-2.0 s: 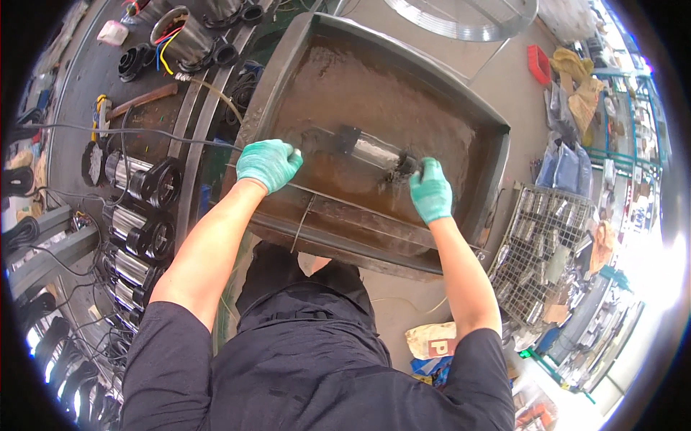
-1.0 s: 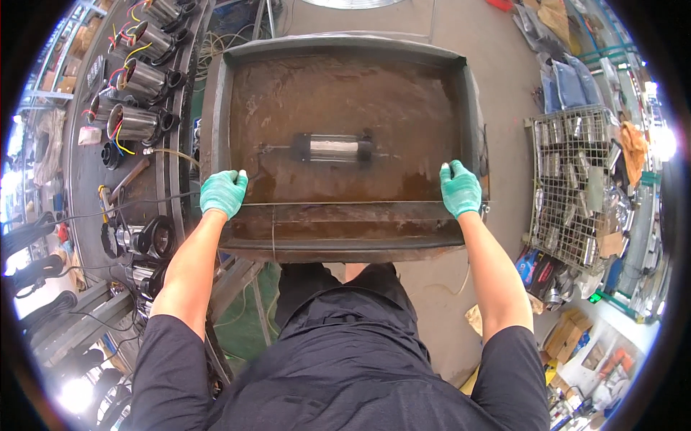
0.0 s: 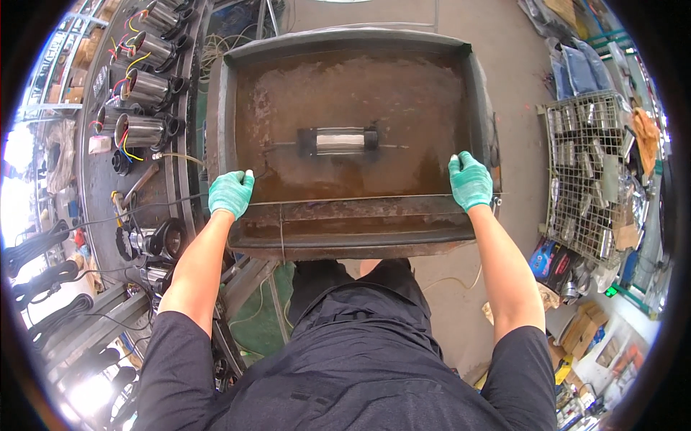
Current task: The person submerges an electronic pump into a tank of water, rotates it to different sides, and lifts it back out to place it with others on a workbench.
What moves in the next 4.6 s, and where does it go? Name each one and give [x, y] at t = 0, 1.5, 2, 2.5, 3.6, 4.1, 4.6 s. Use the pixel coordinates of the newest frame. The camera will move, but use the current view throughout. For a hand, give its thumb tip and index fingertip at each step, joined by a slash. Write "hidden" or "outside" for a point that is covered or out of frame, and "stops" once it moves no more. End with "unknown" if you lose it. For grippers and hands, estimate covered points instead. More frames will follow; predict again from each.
steel and black electric pump: [339, 141] [340, 142] [363, 143] [358, 149] [354, 154] [358, 154] [337, 143]
left hand: [250, 170]/[244, 182] [303, 147]/[299, 140] [365, 131]/[355, 129] [343, 143]/[334, 139] [337, 152]/[327, 147] [340, 152]/[333, 146] [343, 159]/[347, 153]
right hand: [456, 156]/[461, 161] [453, 155]/[456, 160] [448, 152]/[448, 154] [448, 154]/[448, 155] [448, 155]/[448, 156] [449, 155]/[450, 157] [456, 157]/[460, 163]

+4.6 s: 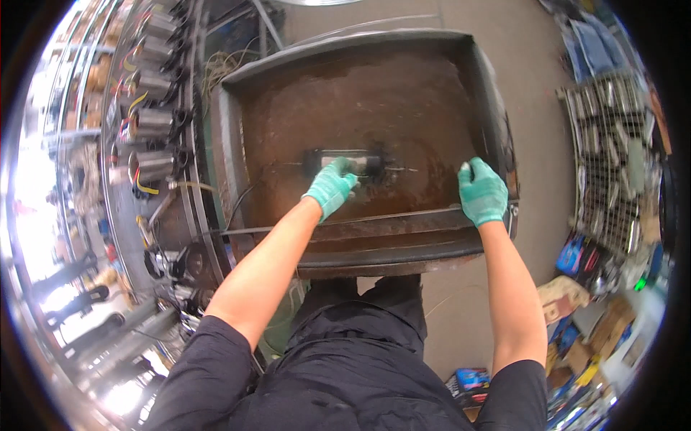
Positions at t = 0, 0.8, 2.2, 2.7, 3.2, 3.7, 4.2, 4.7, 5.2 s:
steel and black electric pump: [343, 164] [343, 164] [339, 161] [339, 161] [340, 161] [338, 161] [306, 185] [301, 248] [317, 247]
thin metal tube with valve fitting: hidden [280, 161] [281, 165] [282, 165] [280, 165] [282, 164] [265, 178] [231, 248] [237, 249]
left hand: [351, 175]/[355, 168] [249, 203]/[241, 202] [261, 201]/[258, 204] [261, 200]/[258, 206] [260, 198]/[260, 209] [262, 199]/[257, 201] [210, 208]/[211, 208] [233, 313]/[236, 296] [243, 242]/[250, 251]
right hand: [467, 164]/[473, 169] [479, 163]/[486, 169] [388, 150]/[401, 125] [388, 149]/[399, 123] [388, 149]/[402, 124] [382, 147]/[402, 120] [399, 141]/[411, 112] [385, 197]/[384, 194] [384, 205]/[384, 200]

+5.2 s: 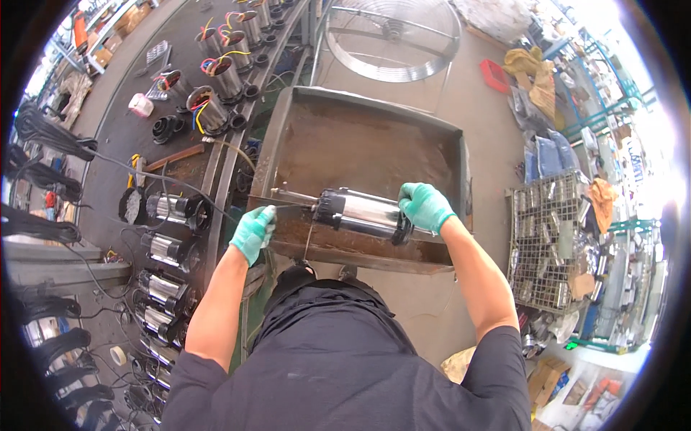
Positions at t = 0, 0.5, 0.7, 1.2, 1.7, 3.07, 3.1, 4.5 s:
steel and black electric pump: [362, 213] [347, 201] [339, 194] [363, 193] [360, 188] [367, 186] [369, 187] [375, 187]
thin metal tube with valve fitting: [294, 196] [272, 185] [261, 182] [374, 159] [369, 147] [401, 140] [402, 141] [418, 146]
left hand: [273, 206]/[274, 217] [253, 203]/[258, 215] [225, 205]/[235, 216] [291, 191]/[296, 202] [325, 230]/[331, 237] [342, 222]/[344, 230] [342, 222]/[345, 230] [329, 215]/[333, 223]
right hand: [407, 200]/[404, 201] [380, 164]/[376, 163] [384, 175]/[377, 169] [392, 194]/[388, 184] [385, 194]/[383, 187] [393, 191]/[389, 186] stops

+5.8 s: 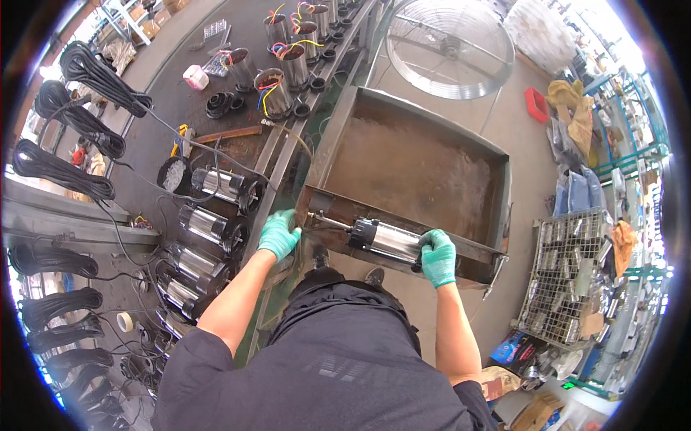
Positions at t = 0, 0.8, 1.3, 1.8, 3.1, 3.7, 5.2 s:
thin metal tube with valve fitting: [327, 221] [332, 225] [330, 225] [330, 225] [326, 219] [320, 202] [320, 202]
left hand: [301, 228]/[292, 211] [323, 217]/[319, 211] [323, 210]/[323, 217] [322, 211]/[319, 215] [310, 207]/[312, 220] [340, 225]/[335, 207] [362, 250]/[352, 217]
right hand: [428, 245]/[424, 242] [419, 242]/[415, 240] [420, 242]/[416, 240] [420, 242]/[417, 241] [426, 245]/[422, 242] [461, 229]/[463, 225] [436, 261]/[433, 255]

